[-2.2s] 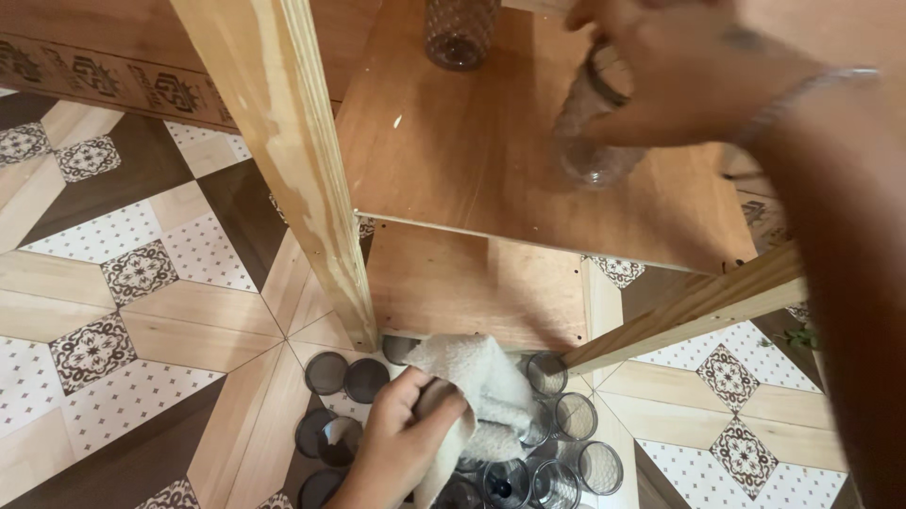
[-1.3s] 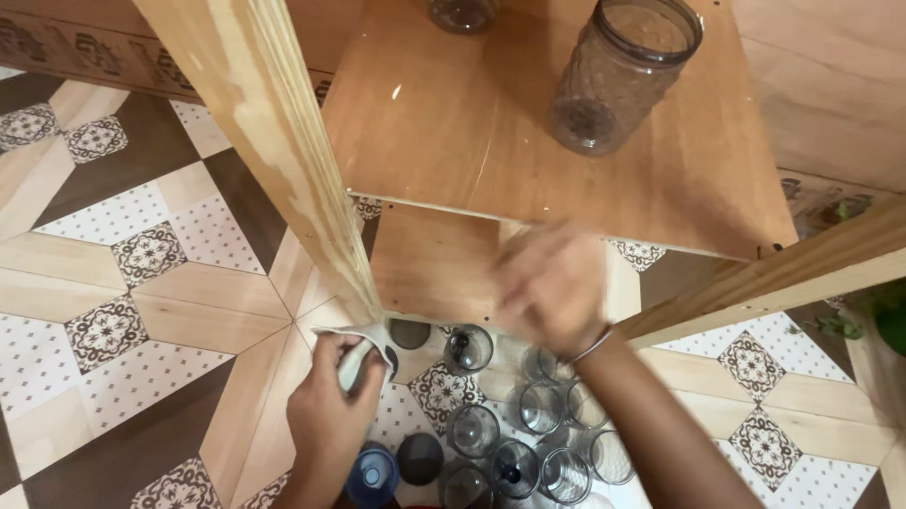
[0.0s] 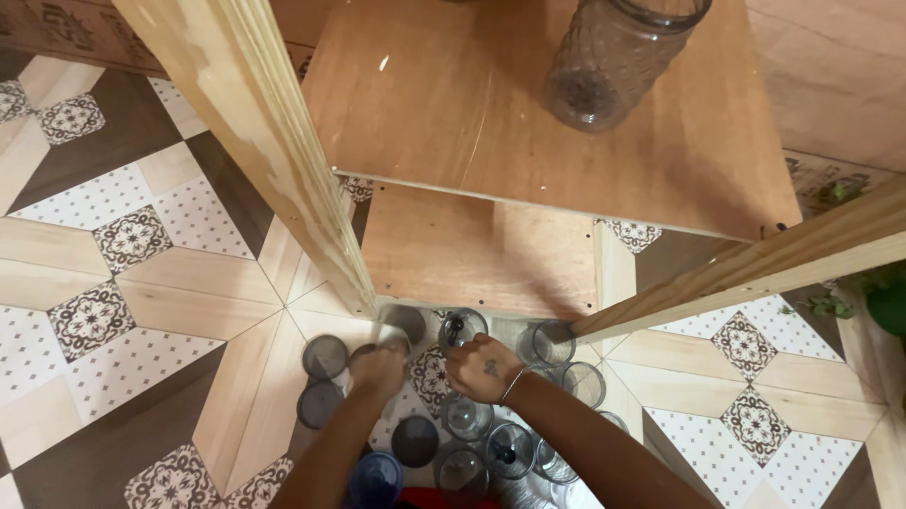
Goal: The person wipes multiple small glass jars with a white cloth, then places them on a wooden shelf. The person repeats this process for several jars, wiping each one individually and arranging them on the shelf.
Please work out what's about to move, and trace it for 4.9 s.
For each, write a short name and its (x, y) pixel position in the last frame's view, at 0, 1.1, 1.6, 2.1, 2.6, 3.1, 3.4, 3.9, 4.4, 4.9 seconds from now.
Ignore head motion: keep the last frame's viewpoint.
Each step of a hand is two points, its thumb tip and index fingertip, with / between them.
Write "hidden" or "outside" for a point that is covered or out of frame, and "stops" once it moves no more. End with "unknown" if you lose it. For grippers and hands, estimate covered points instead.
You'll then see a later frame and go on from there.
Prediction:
white cloth: (392, 344) (464, 447) (479, 408) (478, 403) (417, 396) (485, 389) (423, 393) (551, 135) (567, 120) (567, 127)
dark round jar lid: (401, 327) (460, 400) (489, 389) (497, 408) (481, 415) (484, 435) (522, 384) outside outside outside
left hand: (402, 367)/(397, 353) (480, 435)/(468, 405) (496, 407)/(481, 392) (492, 418)/(479, 413) (415, 361)/(407, 363) (474, 397)/(469, 369) (410, 348)/(412, 362) (615, 108)/outside (595, 131)/(558, 69) (611, 134)/(565, 72)
right hand: (451, 381)/(459, 375) (459, 362)/(420, 371) (510, 355)/(466, 347) (515, 370)/(466, 387) (504, 384)/(485, 390) (491, 392)/(467, 393) (531, 369)/(533, 367) outside outside (592, 52)/outside

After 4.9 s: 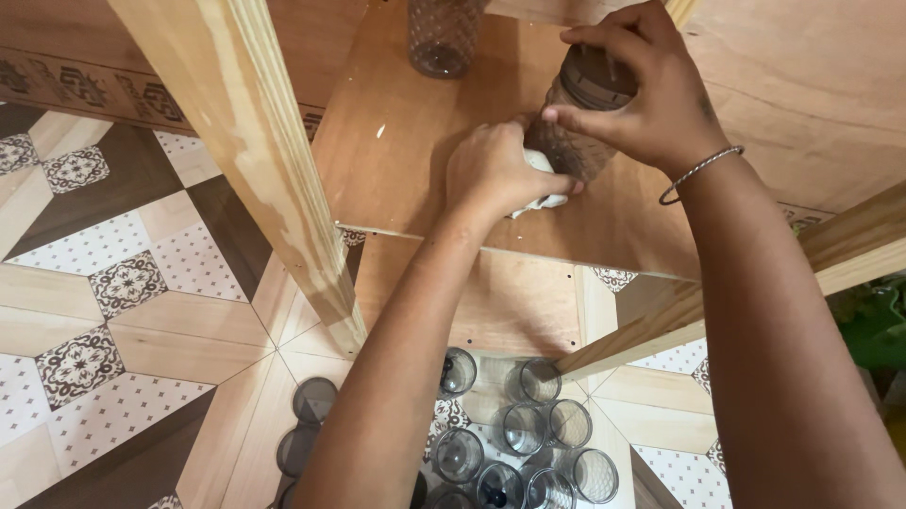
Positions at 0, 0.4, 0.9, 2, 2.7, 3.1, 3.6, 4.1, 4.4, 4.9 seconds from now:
white cloth: (538, 184) (532, 199) (590, 238) (559, 251) (584, 264) (558, 221) (505, 212) (505, 211) (469, 165) (468, 145)
smoky quilted glass jar: (583, 120) (616, 124) (669, 142) (692, 187) (700, 152) (667, 101) (562, 63) (539, 40) (545, 36) (551, 32)
dark round jar lid: (600, 73) (683, 79) (758, 134) (701, 152) (694, 141) (664, 85) (572, 21) outside outside outside
left hand: (575, 191)/(535, 138) (590, 197)/(551, 101) (652, 175)/(585, 93) (628, 263)/(591, 147) (643, 197)/(544, 121) (596, 165)/(499, 68) (536, 175)/(500, 174) (529, 175)/(494, 178) (477, 135)/(448, 87) (475, 115)/(449, 56)
right hand: (554, 126)/(574, 48) (625, 80)/(649, 29) (856, 130)/(737, 87) (723, 95)/(656, 105) (727, 114)/(655, 103) (621, 123)/(609, 83) (531, 96)/(617, 26) (541, 108)/(565, 85) (528, 122)/(534, 90) (518, 119)/(522, 91)

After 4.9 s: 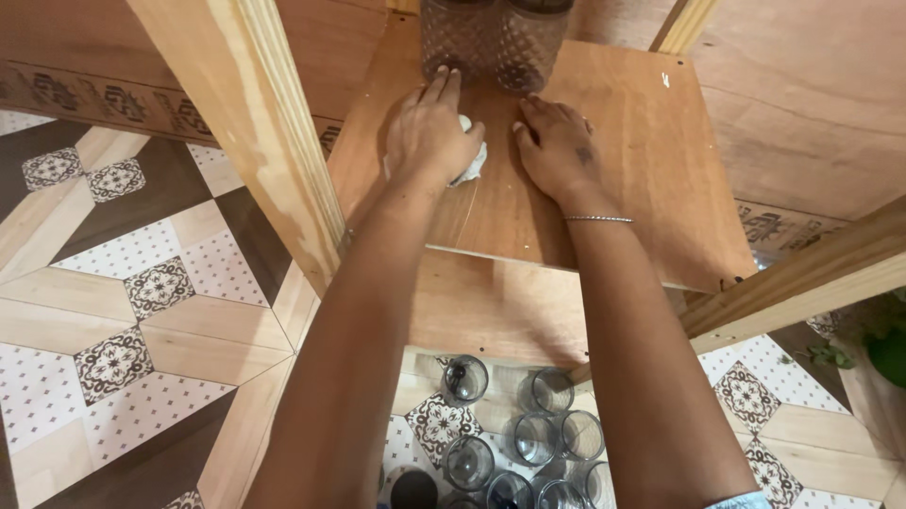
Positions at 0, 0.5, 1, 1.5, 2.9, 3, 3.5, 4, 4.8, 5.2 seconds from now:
white cloth: (469, 153) (468, 148) (470, 151) (431, 168) (368, 432) (369, 430) (355, 416) (451, 467) (478, 416) (503, 425)
dark round jar lid: (539, 4) outside stops
smoky quilted glass jar: (463, 379) (463, 379) (463, 379) (454, 373) (399, 458) (403, 447) (471, 411) (507, 432) (475, 418) (494, 412)
left hand: (476, 124)/(450, 67) (478, 121)/(453, 95) (495, 148)/(462, 108) (446, 201)/(449, 181) (395, 468)/(356, 423) (393, 455)/(356, 408) (352, 417)/(346, 393) (446, 447)/(451, 427) (506, 418)/(514, 398) (520, 381)/(523, 349)
right hand: (519, 128)/(524, 100) (516, 124)/(523, 99) (520, 152)/(524, 138) (461, 397)/(454, 379) outside/(433, 495) outside/(428, 502) (465, 449)/(488, 371) (501, 494)/(506, 383) (524, 361)/(486, 353) (550, 371)/(496, 315)

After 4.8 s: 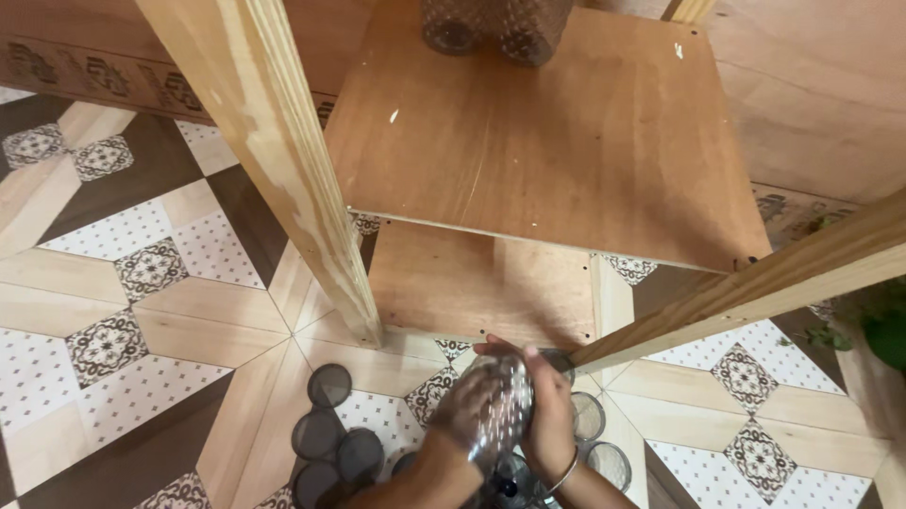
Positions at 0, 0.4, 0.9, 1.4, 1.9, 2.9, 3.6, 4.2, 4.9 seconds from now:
white cloth: (488, 407) (520, 421) (612, 63) (621, 60) (653, 84) (587, 79) (541, 72) (673, 193) (576, 152)
smoky quilted glass jar: (486, 410) (514, 413) (606, 88) (598, 98) (638, 110) (562, 114) (546, 104) (700, 126) (587, 110)
left hand: (517, 408)/(525, 388) (537, 375)/(540, 340) (611, 78)/(621, 42) (616, 102)/(614, 61) (581, 121)/(579, 78) (587, 157)/(582, 138) (589, 126)/(584, 76) (630, 192)/(618, 145) (561, 92)/(609, 72)
right hand: (538, 351)/(496, 342) (577, 368)/(513, 306) (624, 64)/(618, 35) (668, 68)/(569, 59) (763, 112)/(608, 10) (613, 98)/(535, 83) (502, 90)/outside (892, 129)/outside (611, 113)/outside

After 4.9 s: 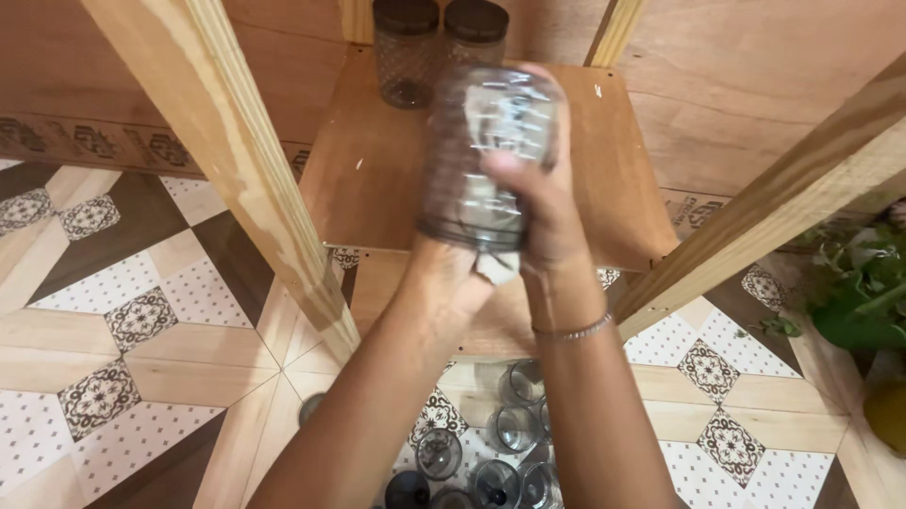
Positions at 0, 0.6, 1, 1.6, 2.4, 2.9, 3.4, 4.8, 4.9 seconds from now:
white cloth: (498, 184) (511, 250) (429, 242) (396, 257) (467, 114) (570, 143) (418, 181) (348, 468) outside
smoky quilted glass jar: (490, 156) (512, 135) (536, 130) (557, 140) (482, 187) (504, 145) (456, 210) (440, 386) (449, 391)
dark round jar lid: hidden hidden hidden hidden (350, 473) (350, 473) (350, 473) (350, 473) (347, 454)
left hand: (480, 142)/(515, 125) (523, 204)/(530, 176) (524, 236)/(542, 204) (504, 250)/(533, 226) (502, 158)/(463, 91) (560, 218)/(552, 150) (426, 102)/(453, 106) (358, 469)/(347, 440) (367, 494)/(358, 445)
right hand: (493, 159)/(519, 67) (531, 105)/(518, 80) (551, 99)/(527, 92) (582, 115)/(562, 92) (578, 148)/(511, 99) (579, 167)/(555, 125) (488, 235)/(489, 151) (434, 410)/(447, 347) (435, 422)/(444, 363)

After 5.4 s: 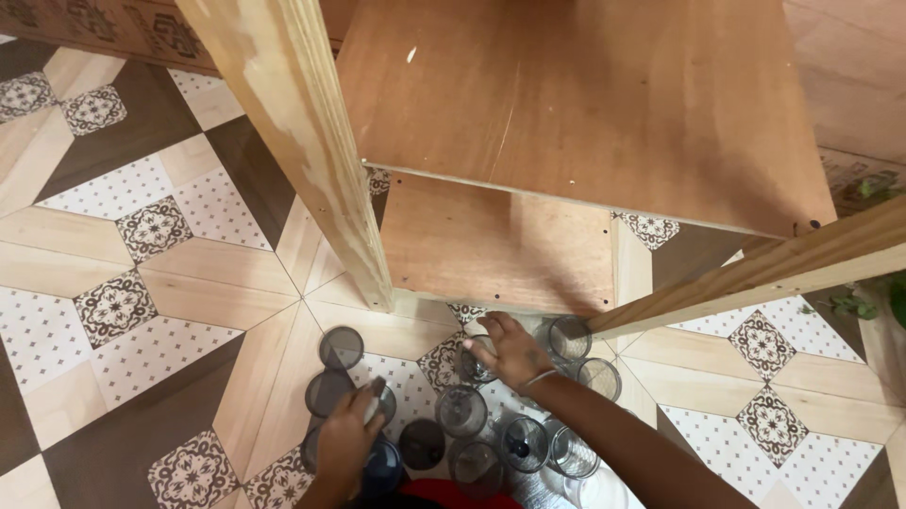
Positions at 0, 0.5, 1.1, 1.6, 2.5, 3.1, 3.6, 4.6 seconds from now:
white cloth: (371, 409) (448, 451) (495, 431) (475, 400) (427, 422) (400, 414) (406, 403) (406, 386)
smoky quilted glass jar: (478, 359) (482, 357) (487, 354) (487, 354) (477, 366) (480, 369) (492, 363) (519, 419)
dark round jar lid: (374, 404) (488, 381) (505, 413) (504, 400) (486, 357) (487, 361) (546, 353) (575, 394)
left hand: (381, 416)/(371, 384) (463, 385)/(460, 363) (512, 406)/(504, 393) (528, 430)/(515, 417) (422, 398)/(414, 399) (357, 366)/(378, 370) (452, 404)/(417, 335) (535, 459)/(519, 428)
right hand: (465, 347)/(479, 320) (506, 331)/(458, 344) (501, 362)/(458, 367) (488, 378)/(445, 374) (491, 411)/(447, 352) (495, 409)/(460, 355) (501, 386)/(501, 325) (577, 360)/(520, 362)

